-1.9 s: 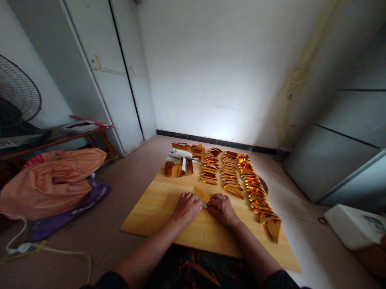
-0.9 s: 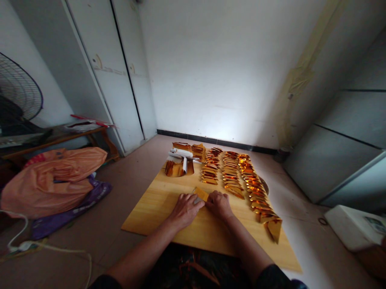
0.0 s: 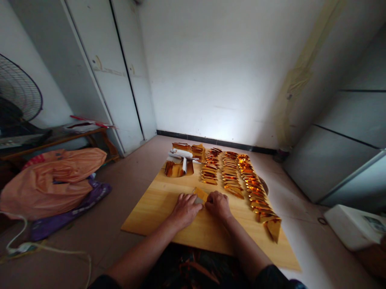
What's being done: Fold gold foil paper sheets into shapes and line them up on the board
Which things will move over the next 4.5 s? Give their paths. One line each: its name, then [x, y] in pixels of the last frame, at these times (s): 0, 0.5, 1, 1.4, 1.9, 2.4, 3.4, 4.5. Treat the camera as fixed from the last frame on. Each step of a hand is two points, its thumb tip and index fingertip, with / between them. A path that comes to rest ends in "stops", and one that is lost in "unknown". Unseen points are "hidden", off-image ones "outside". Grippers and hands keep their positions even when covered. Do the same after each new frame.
left hand: [199, 209]/[201, 209] [200, 204]/[199, 205] [196, 201]/[198, 203] [197, 209]/[199, 207] [198, 204]/[198, 207] [197, 206]/[197, 205] [195, 207]/[198, 208] [192, 209]/[201, 204]
right hand: [209, 202]/[209, 202] [209, 202]/[206, 205] [204, 207]/[201, 208] [202, 208]/[201, 207] [203, 208]/[201, 206] [203, 205]/[201, 205] [202, 204]/[201, 206] [202, 198]/[202, 201]

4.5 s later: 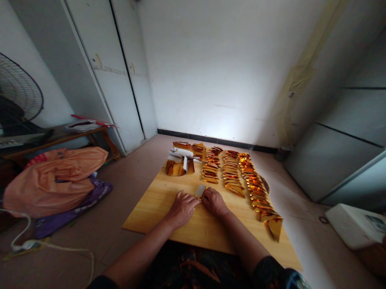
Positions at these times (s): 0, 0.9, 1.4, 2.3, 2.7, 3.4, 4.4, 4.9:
left hand: [193, 207]/[202, 203] [194, 206]/[200, 206] [195, 200]/[197, 201] [194, 201]/[196, 202] [197, 205]/[196, 203] [196, 200]/[195, 203] [195, 204]/[201, 202] [196, 205]/[202, 203]
right hand: [203, 197]/[203, 200] [206, 199]/[204, 198] [205, 200]/[204, 203] [201, 209]/[202, 211] [202, 208]/[202, 210] [206, 203]/[205, 204] [204, 200]/[208, 200] [211, 202]/[208, 201]

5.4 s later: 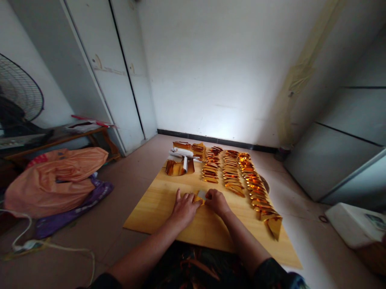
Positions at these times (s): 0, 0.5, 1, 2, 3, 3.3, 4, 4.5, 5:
right hand: [209, 201]/[207, 199] [205, 200]/[202, 197] [203, 204]/[201, 200] [201, 207]/[200, 207] [201, 203]/[197, 206] [205, 205]/[200, 205] [201, 202]/[201, 201] [200, 202]/[201, 202] [208, 199]/[202, 198]

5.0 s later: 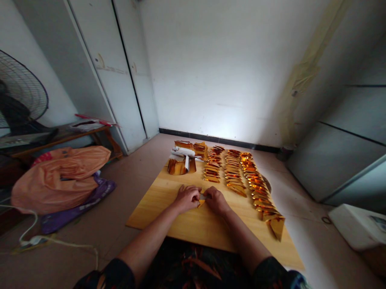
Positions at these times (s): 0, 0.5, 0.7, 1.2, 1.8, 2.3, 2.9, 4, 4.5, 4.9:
gold foil paper sheet: [201, 198] [202, 198] [202, 197] [204, 195] [202, 195] [203, 192] stops
left hand: [197, 202]/[198, 200] [197, 202]/[198, 200] [199, 202]/[199, 201] [197, 202]/[202, 200] [199, 201]/[202, 197] [198, 200]/[199, 197] [198, 194]/[198, 195] [195, 190]/[200, 189] stops
right hand: [209, 199]/[204, 198] [211, 199]/[205, 196] [205, 206]/[201, 208] [206, 205]/[207, 209] [204, 202]/[206, 205] [205, 200]/[206, 201] [206, 196]/[207, 198] [211, 192]/[209, 190] stops

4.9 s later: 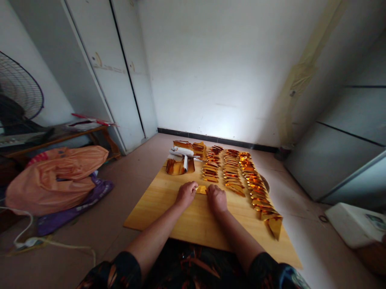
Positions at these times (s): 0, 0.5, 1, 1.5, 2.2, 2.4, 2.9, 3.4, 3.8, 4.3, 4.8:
left hand: [194, 190]/[198, 189] [194, 190]/[200, 191] [198, 193]/[200, 196] [194, 193]/[199, 195] [192, 195]/[195, 197] [192, 195]/[195, 197] [191, 196]/[195, 199] [199, 191]/[194, 192] [195, 190]/[196, 188] stops
right hand: [209, 189]/[210, 191] [210, 190]/[209, 191] [214, 191]/[209, 192] [208, 192]/[205, 192] [200, 192]/[205, 187] [205, 193]/[206, 190] [213, 193]/[208, 192] [202, 191]/[209, 189] [209, 193]/[209, 192] stops

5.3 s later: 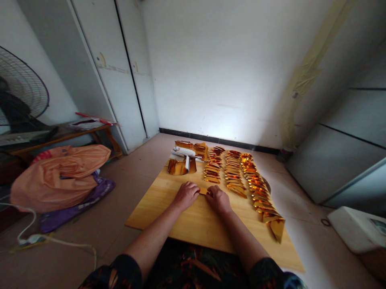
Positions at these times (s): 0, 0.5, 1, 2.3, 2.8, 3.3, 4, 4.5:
gold foil paper sheet: [203, 191] [204, 191] [203, 186] [204, 187] [206, 189] [211, 187] [212, 185] [213, 184]
left hand: [198, 193]/[200, 192] [198, 190]/[201, 186] [202, 191]/[195, 175] [201, 189]/[196, 175] [199, 190]/[201, 183] [203, 187]/[206, 185] [204, 185]/[207, 185] [206, 184]/[206, 184]
right hand: [208, 194]/[208, 193] [209, 192]/[208, 195] [209, 190]/[208, 193] [212, 188]/[210, 192] [215, 193]/[213, 192] [219, 189]/[216, 192] [219, 188]/[218, 191] [219, 186]/[218, 188]

